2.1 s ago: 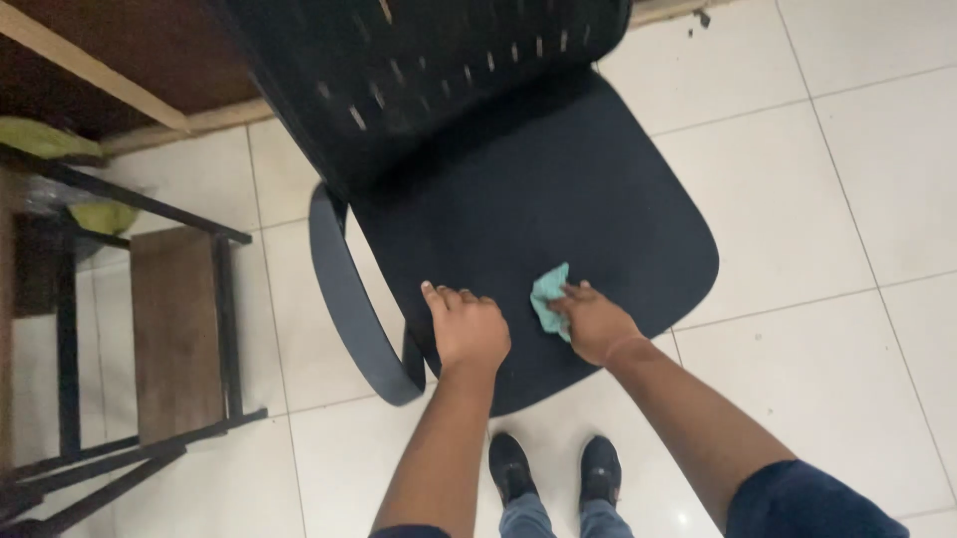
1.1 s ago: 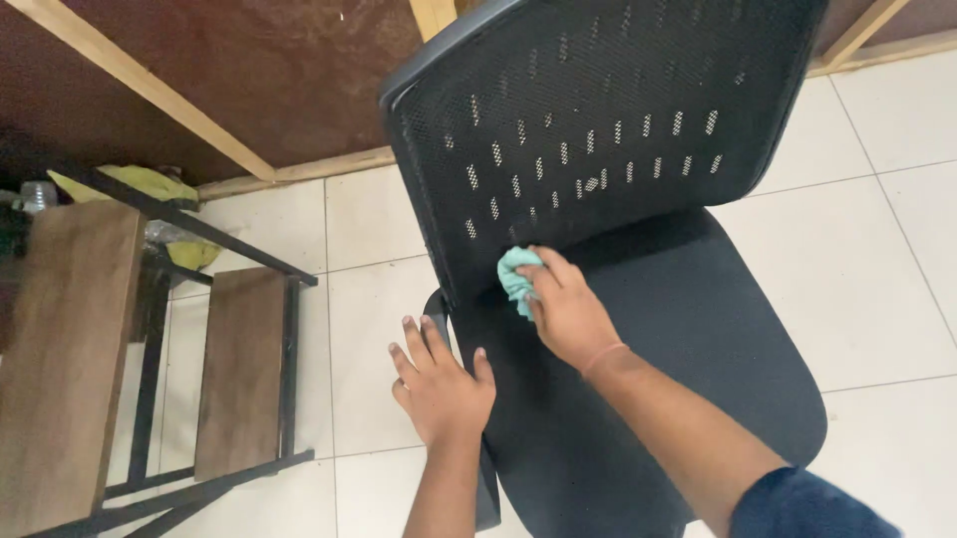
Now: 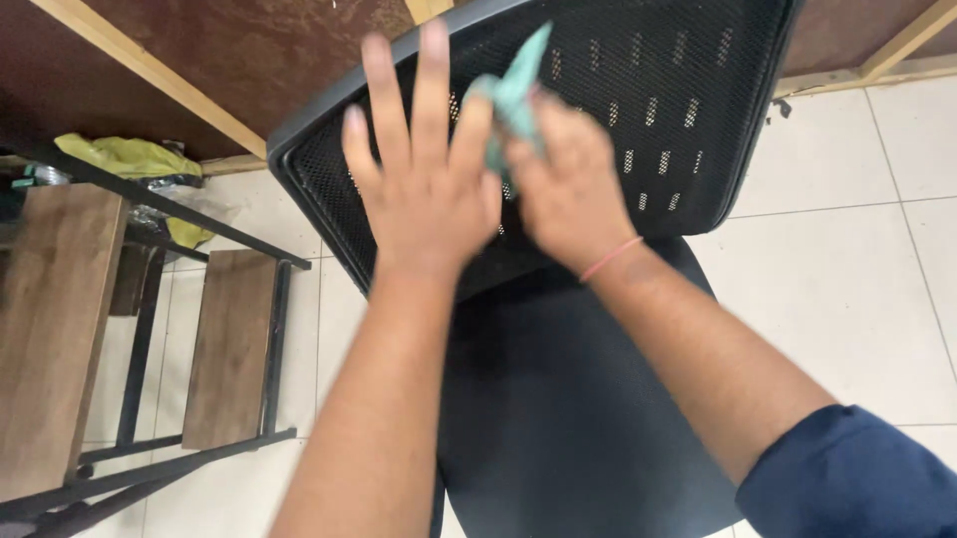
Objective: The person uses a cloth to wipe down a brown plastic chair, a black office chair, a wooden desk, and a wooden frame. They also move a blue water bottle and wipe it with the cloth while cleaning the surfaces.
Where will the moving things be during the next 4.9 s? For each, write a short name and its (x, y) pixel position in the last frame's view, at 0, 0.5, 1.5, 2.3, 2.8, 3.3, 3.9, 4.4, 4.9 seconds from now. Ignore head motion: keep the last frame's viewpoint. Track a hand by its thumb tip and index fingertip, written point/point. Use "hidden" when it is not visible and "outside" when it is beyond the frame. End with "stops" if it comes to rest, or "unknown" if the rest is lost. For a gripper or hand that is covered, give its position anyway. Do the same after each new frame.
teal cleaning cloth: (511, 99) (565, 212) (488, 296) (645, 406) (713, 420) (668, 480) (477, 273) (374, 289) (259, 409)
black mesh-back office chair: (561, 306) (561, 306) (561, 306) (561, 306) (561, 306) (548, 460) (523, 389) (491, 359) (394, 369)
left hand: (464, 133)/(462, 78) (520, 219)/(526, 169) (547, 353)/(517, 312) (518, 407)/(490, 363) (450, 434)/(405, 358) (342, 452)/(271, 354) (361, 289)/(323, 209) (271, 388)/(279, 345) outside/(266, 478)
right hand: (529, 161)/(507, 114) (556, 249)/(566, 203) (524, 316)/(504, 295) (683, 433)/(646, 394) (718, 433)/(718, 384) (673, 507)/(660, 419) (472, 255)/(504, 213) (300, 270)/(400, 234) (205, 451)/(236, 343)

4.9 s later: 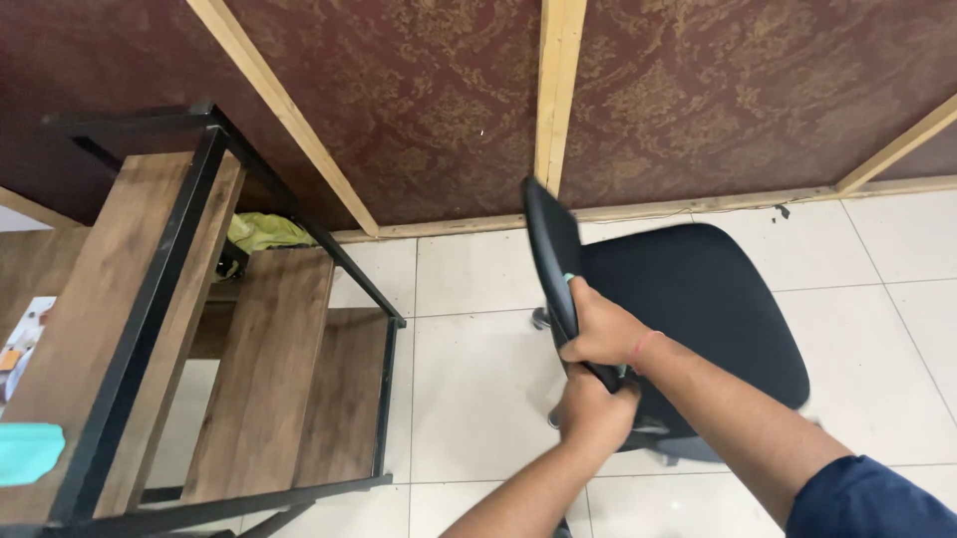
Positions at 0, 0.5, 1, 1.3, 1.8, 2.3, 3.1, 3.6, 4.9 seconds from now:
teal cleaning cloth: (595, 326) (719, 377) (889, 403) (879, 400) (848, 355) (835, 244) (743, 44) (695, 269) (679, 251)
black mesh-back office chair: (643, 314) (671, 325) (699, 341) (700, 338) (669, 317) (644, 270) (621, 208) (591, 199) (594, 172)
left hand: (634, 384)/(598, 362) (647, 417)/(629, 376) (803, 492)/(778, 476) (817, 489)/(791, 474) (794, 444)/(775, 436) (781, 385)/(765, 343) (560, 349)/(562, 321) (616, 345)/(616, 301) (592, 304)/(596, 262)
right hand: (566, 349)/(573, 297) (772, 411)/(729, 375) (860, 372)/(907, 348) (843, 399)/(891, 362) (812, 361)/(848, 316) (805, 254)/(803, 200) (737, 72)/(743, 42) (691, 300)/(682, 272) (659, 274)/(662, 258)

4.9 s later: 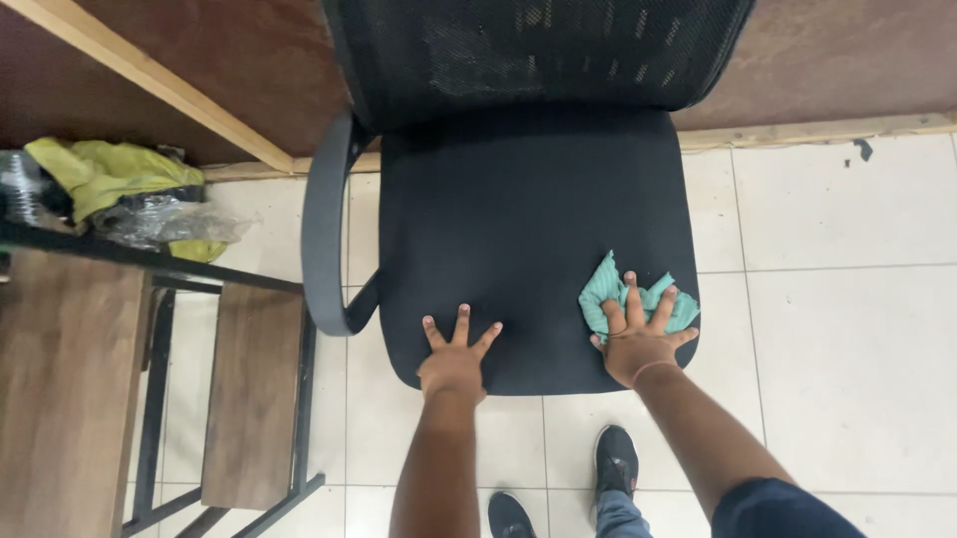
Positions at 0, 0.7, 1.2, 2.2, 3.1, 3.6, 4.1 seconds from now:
teal cleaning cloth: (631, 303) (544, 346) outside hidden hidden hidden hidden
black mesh-back office chair: (526, 149) (531, 220) stops
left hand: (477, 393)/(498, 317) (527, 422)/(457, 323) outside unknown
right hand: (594, 337)/(605, 307) (573, 343)/(571, 285) unknown

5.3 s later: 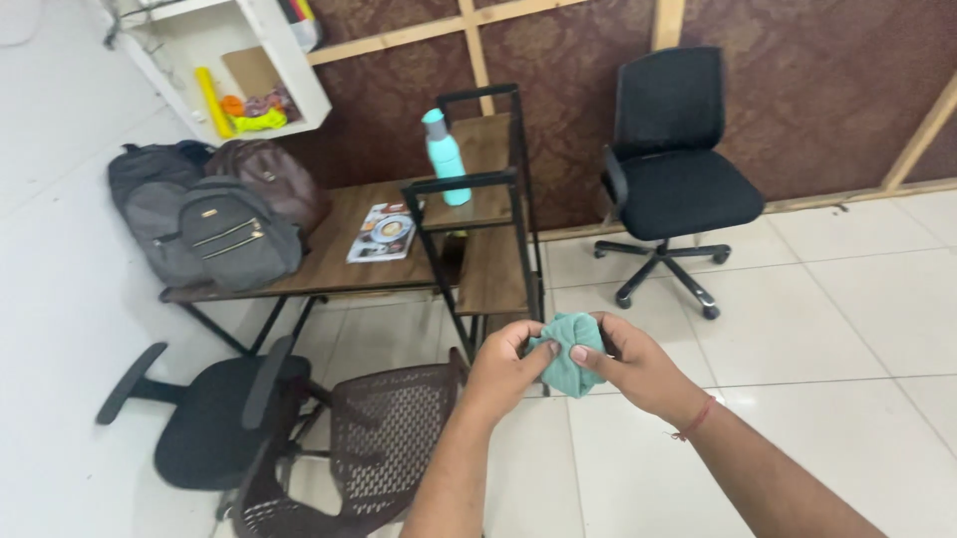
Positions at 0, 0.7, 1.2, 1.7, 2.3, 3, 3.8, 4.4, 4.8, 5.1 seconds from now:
teal cleaning cloth: (570, 353) (452, 319) (376, 275) (326, 292) (407, 340) (439, 320) (470, 319) (473, 319) (472, 333) (472, 332)
brown plastic chair: (366, 448) (366, 448) (366, 448) (366, 448) (366, 448) (366, 448) (366, 448) (414, 245) (423, 266) (434, 274)
left hand: (556, 346)/(555, 340) (413, 328)/(406, 319) (369, 268)/(370, 275) (320, 286)/(322, 278) (352, 353)/(353, 351) (356, 346)/(347, 333) (399, 331)/(398, 323) (407, 329)/(408, 305) (398, 333)/(412, 315) (401, 331)/(414, 317)
right hand: (574, 352)/(569, 330) (453, 313)/(455, 301) (382, 271)/(378, 264) (331, 294)/(334, 282) (403, 337)/(415, 330) (441, 321)/(455, 310) (471, 317)/(489, 312) (476, 315)/(487, 308) (475, 329)/(488, 321) (476, 328)/(489, 321)

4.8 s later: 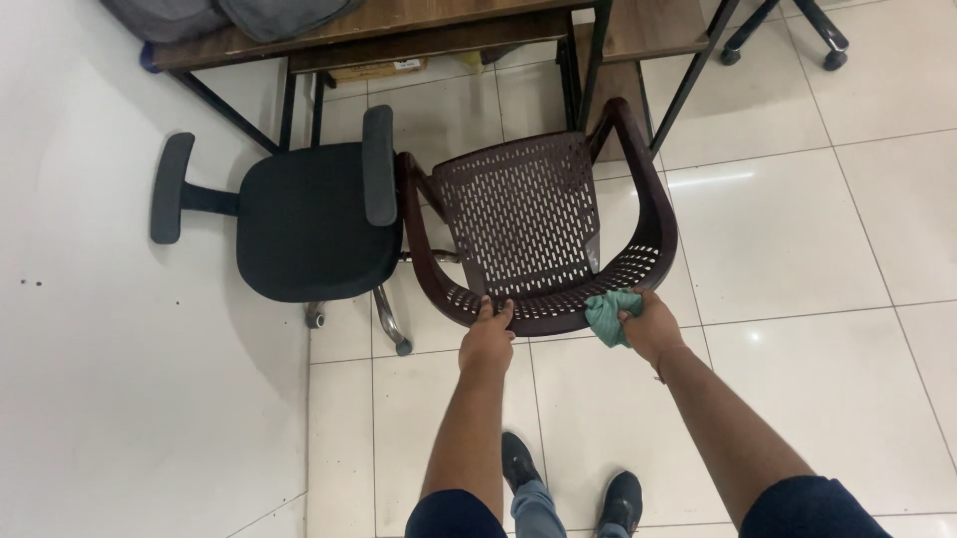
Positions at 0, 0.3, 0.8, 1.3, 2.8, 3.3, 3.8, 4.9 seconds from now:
teal cleaning cloth: (612, 315) (612, 315) (605, 321) (554, 294) outside outside outside (883, 14)
brown plastic chair: (531, 227) (535, 226) (533, 230) (449, 298) stops
left hand: (501, 336)/(511, 300) (504, 331)/(513, 300) (499, 339)/(508, 312) (536, 297)/(542, 301) outside outside outside/(706, 507) (861, 5)/(832, 54)
right hand: (621, 313)/(631, 291) (624, 312)/(633, 291) (618, 317)/(627, 297) (563, 294)/(582, 271) outside outside outside (875, 46)/outside

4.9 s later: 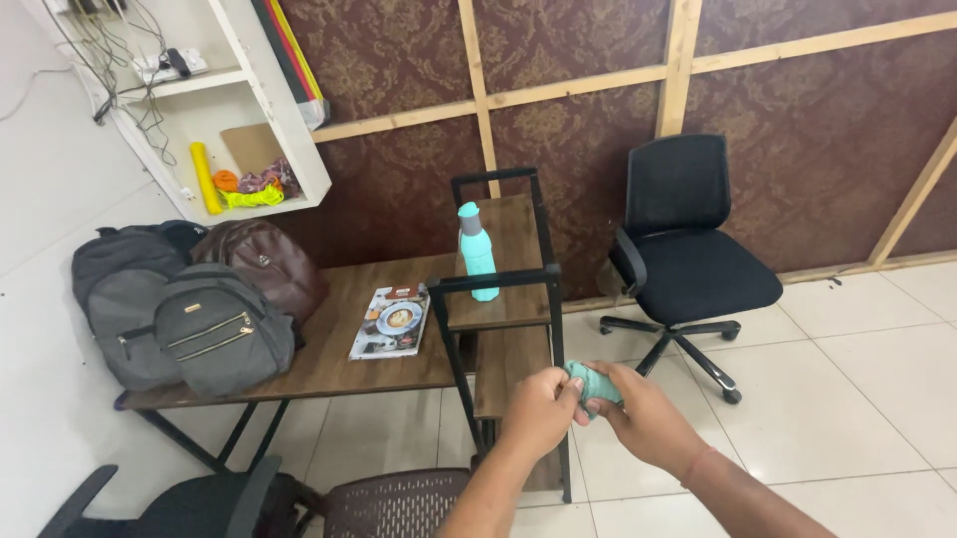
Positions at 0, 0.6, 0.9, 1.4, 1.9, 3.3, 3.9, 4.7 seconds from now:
teal cleaning cloth: (594, 386) (585, 243) (586, 205) (583, 167) (538, 152) (484, 160) (456, 164) (454, 163)
left hand: (580, 380)/(576, 402) (574, 242)/(571, 231) (578, 206)/(574, 195) (584, 174)/(570, 166) (543, 154)/(526, 145) (488, 167)/(470, 155) (499, 174)/(476, 170) (503, 183)/(481, 185)
right hand: (591, 402)/(589, 366) (582, 253)/(582, 234) (585, 212)/(583, 196) (587, 173)/(579, 159) (548, 154)/(535, 143) (491, 162)/(486, 159) (465, 163)/(459, 160) (463, 163)/(455, 161)

